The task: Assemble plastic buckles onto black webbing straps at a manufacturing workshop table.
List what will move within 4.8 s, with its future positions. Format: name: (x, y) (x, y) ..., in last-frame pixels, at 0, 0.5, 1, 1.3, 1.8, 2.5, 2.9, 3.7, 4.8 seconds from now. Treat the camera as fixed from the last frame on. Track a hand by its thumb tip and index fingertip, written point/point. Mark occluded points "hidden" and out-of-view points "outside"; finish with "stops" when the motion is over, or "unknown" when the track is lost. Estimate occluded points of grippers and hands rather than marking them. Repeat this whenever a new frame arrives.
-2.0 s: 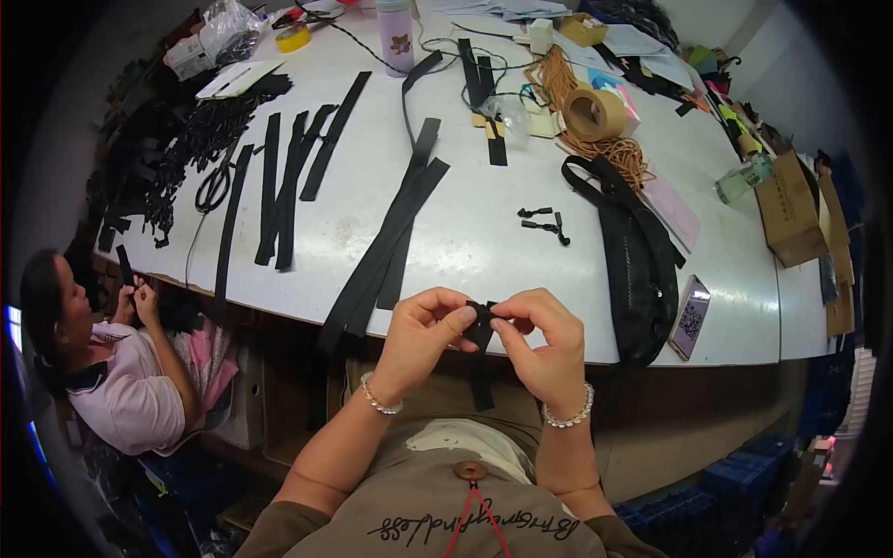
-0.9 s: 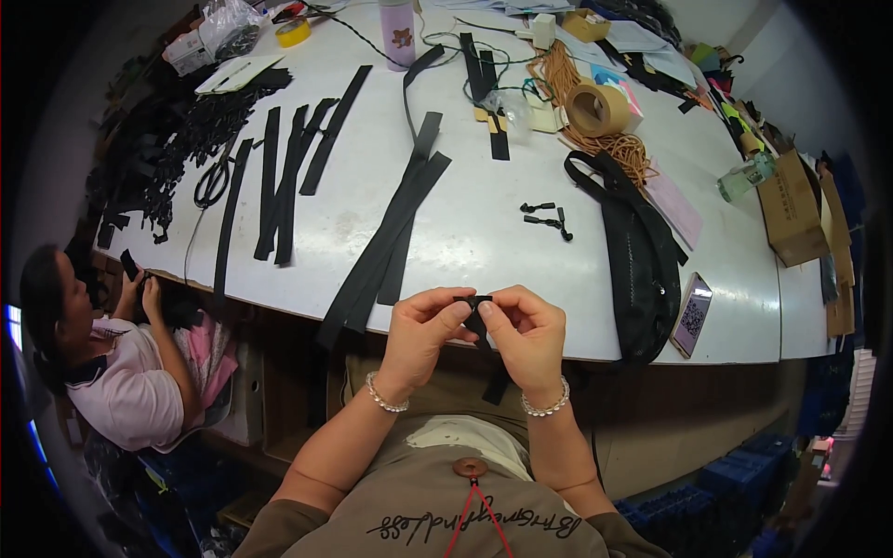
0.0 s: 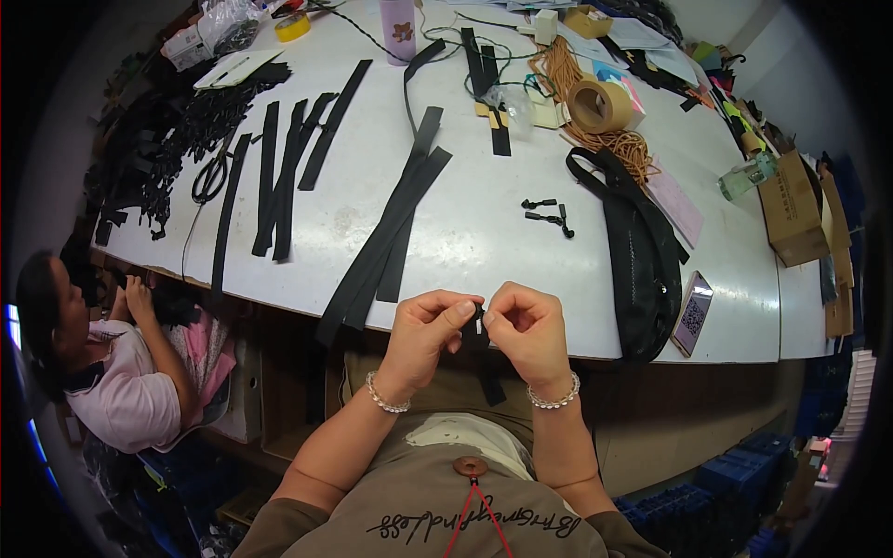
black webbing strap: (477, 349) (470, 354) (465, 363) (465, 371) (464, 338) (455, 367) (457, 373) (458, 354) (458, 359)
left hand: (469, 304)/(479, 306) (476, 311)/(480, 307) (478, 316)/(483, 315) (481, 323)/(482, 322) (467, 299)/(471, 299) (470, 311)/(473, 316) (471, 320)/(472, 322) (464, 306)/(470, 314) (460, 314)/(460, 314)
right hand: (487, 317)/(496, 326) (492, 321)/(501, 328) (495, 331)/(504, 334) (498, 337)/(508, 338) (487, 314)/(485, 320) (478, 329)/(490, 341) (480, 329)/(489, 343) (477, 325)/(478, 330) (481, 326)/(478, 327)

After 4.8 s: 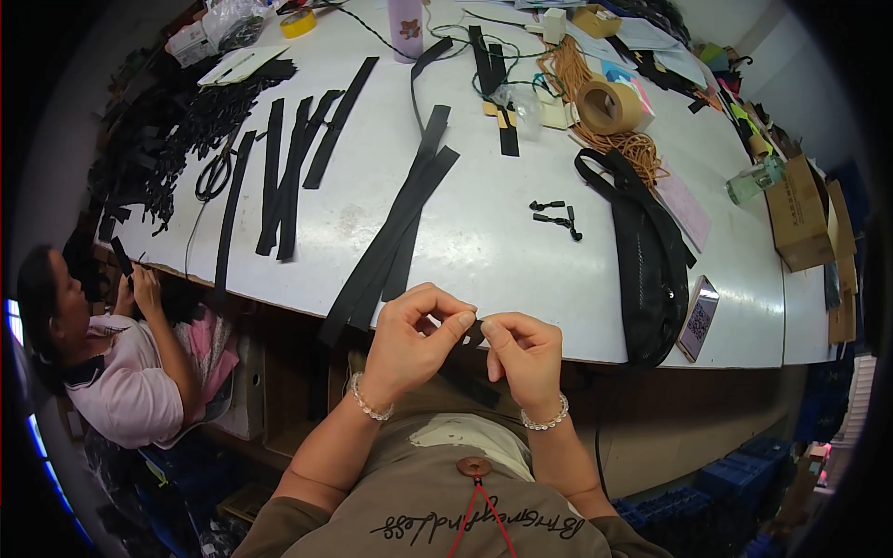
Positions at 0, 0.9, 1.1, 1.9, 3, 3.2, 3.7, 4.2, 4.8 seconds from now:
small black plastic buckle with pull tab: hidden hidden hidden hidden hidden hidden (506, 298) (495, 311) (483, 326)
left hand: (466, 317)/(466, 317) (463, 316)/(468, 309) (463, 315)/(467, 308) (467, 326)/(469, 326) (468, 325)/(476, 318) (471, 325)/(479, 312) (477, 328)/(484, 311) (473, 341)/(482, 327) (476, 351)/(475, 329)
right hand: (487, 329)/(484, 330) (488, 328)/(488, 328) (486, 331)/(488, 329) (481, 340)/(487, 342) (481, 336)/(488, 334) (480, 340)/(487, 333) (497, 330)/(498, 328) (495, 344)/(496, 349) (493, 338)/(492, 336)

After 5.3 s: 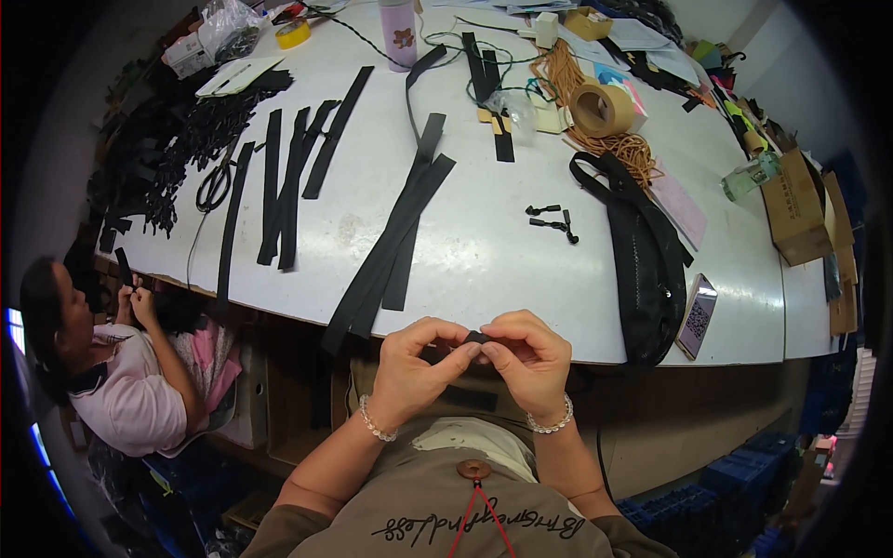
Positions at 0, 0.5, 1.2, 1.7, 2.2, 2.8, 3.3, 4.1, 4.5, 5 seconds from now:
black webbing strap: (474, 343) (458, 350) (460, 353) (458, 363) (470, 363) (475, 381) stops
small black plastic buckle with pull tab: hidden hidden hidden hidden hidden hidden hidden (467, 337) (477, 358) (479, 349)
left hand: (474, 351)/(470, 343) (475, 350)/(472, 341) (478, 353)/(471, 345) (475, 361)/(466, 355) (471, 343)/(479, 322) (476, 362)/(485, 348) (474, 361)/(479, 346) (469, 372)/(474, 362) (467, 383)/(474, 371) (473, 385)/(471, 372)
right hand: (489, 346)/(488, 331) (488, 343)/(489, 330) (489, 348)/(493, 334) (485, 361)/(488, 347) (494, 343)/(495, 341) (495, 359)/(497, 359) (489, 355)/(491, 357) (487, 367)/(491, 360) (489, 381)/(491, 381) (489, 378)/(491, 374)

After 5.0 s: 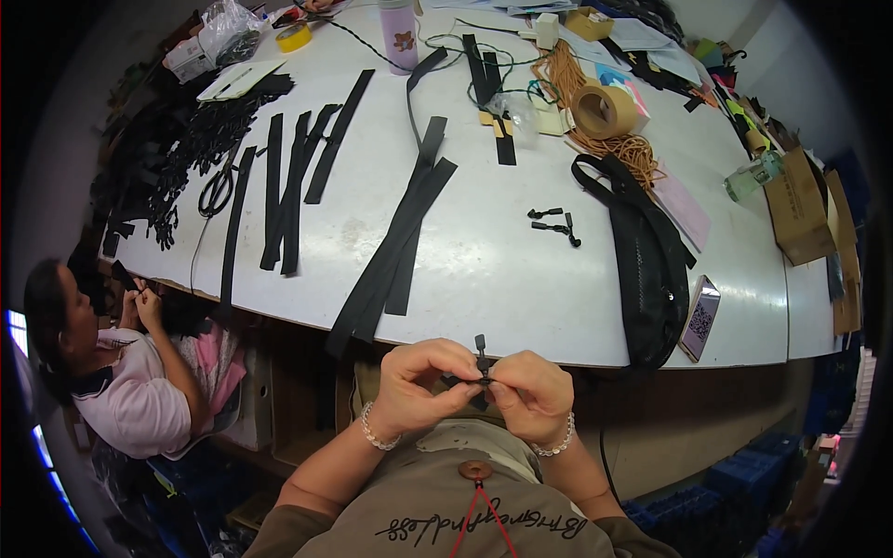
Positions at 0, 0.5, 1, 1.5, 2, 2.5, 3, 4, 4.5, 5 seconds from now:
small black plastic buckle with pull tab: (481, 354) (484, 351) (487, 354) (485, 360) (482, 356) (484, 358) (494, 324) (481, 359) (476, 374) (486, 364)
left hand: (476, 390)/(474, 377) (476, 391)/(466, 385) (468, 393)/(466, 389) (470, 389)/(469, 382) (471, 381)/(468, 371) (475, 375)/(471, 364) (472, 348)/(474, 330) (469, 352)/(476, 347) (471, 393)/(476, 381) (478, 369)/(480, 370)
right hand: (492, 383)/(494, 379) (487, 383)/(489, 380) (492, 386)/(491, 386) (491, 389)/(495, 385) (489, 381)/(492, 378) (491, 373)/(491, 370) (488, 354)/(489, 353) (485, 357)/(488, 364) (491, 387)/(490, 392) (494, 370)/(491, 376)

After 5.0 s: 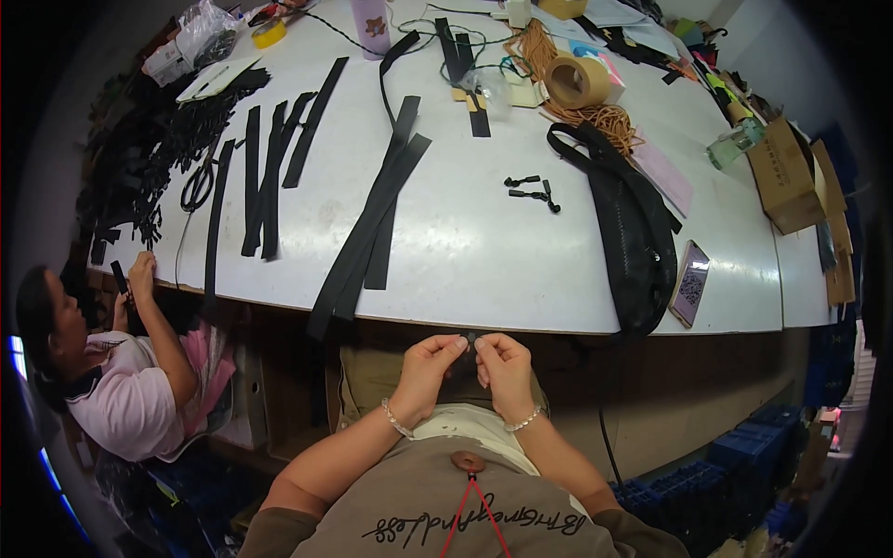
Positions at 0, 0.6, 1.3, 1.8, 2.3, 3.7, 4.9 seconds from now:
left hand: (464, 343)/(467, 344) (464, 342)/(465, 344) (462, 350)/(464, 350) (461, 361)/(459, 355) (461, 347)/(463, 349) (458, 368)/(458, 358) (471, 363)/(472, 353)
right hand: (480, 343)/(478, 350) (480, 341)/(479, 348) (483, 346)/(479, 351) (484, 362)/(481, 354) (479, 347)/(477, 352) (483, 363)/(483, 352) (480, 349)/(468, 337)

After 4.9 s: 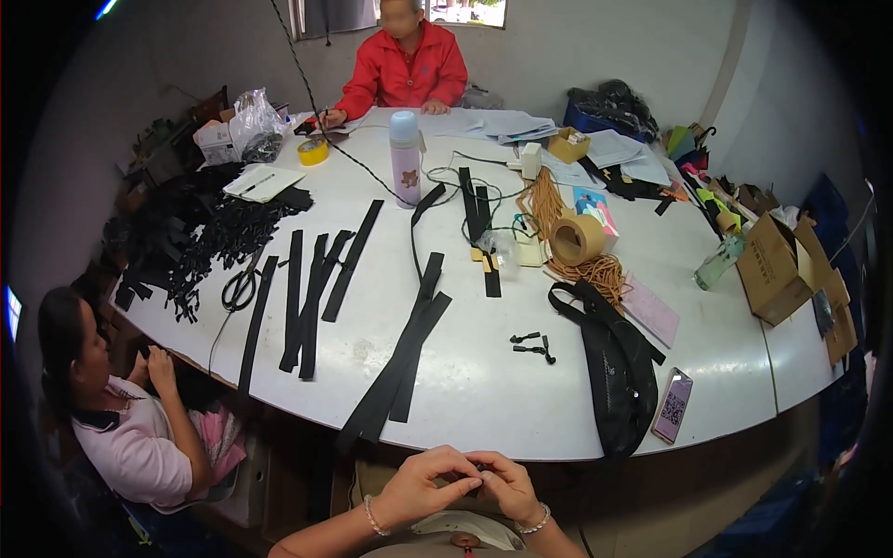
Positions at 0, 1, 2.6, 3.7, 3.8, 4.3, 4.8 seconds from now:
black webbing strap: (474, 481) (462, 486) (468, 471) (470, 467) (468, 465) (460, 447) (331, 380)
left hand: (474, 482)/(475, 475) (462, 477)/(461, 473) (461, 431)/(464, 442) (464, 436)/(475, 435) (459, 428)/(472, 429) (446, 408)/(456, 401) (332, 331)/(330, 314)
right hand: (481, 473)/(472, 463) (468, 473)/(463, 465) (468, 454)/(462, 453) (474, 450)/(468, 446) (471, 450)/(467, 444) (468, 451)/(465, 449) (479, 443)/(475, 430)

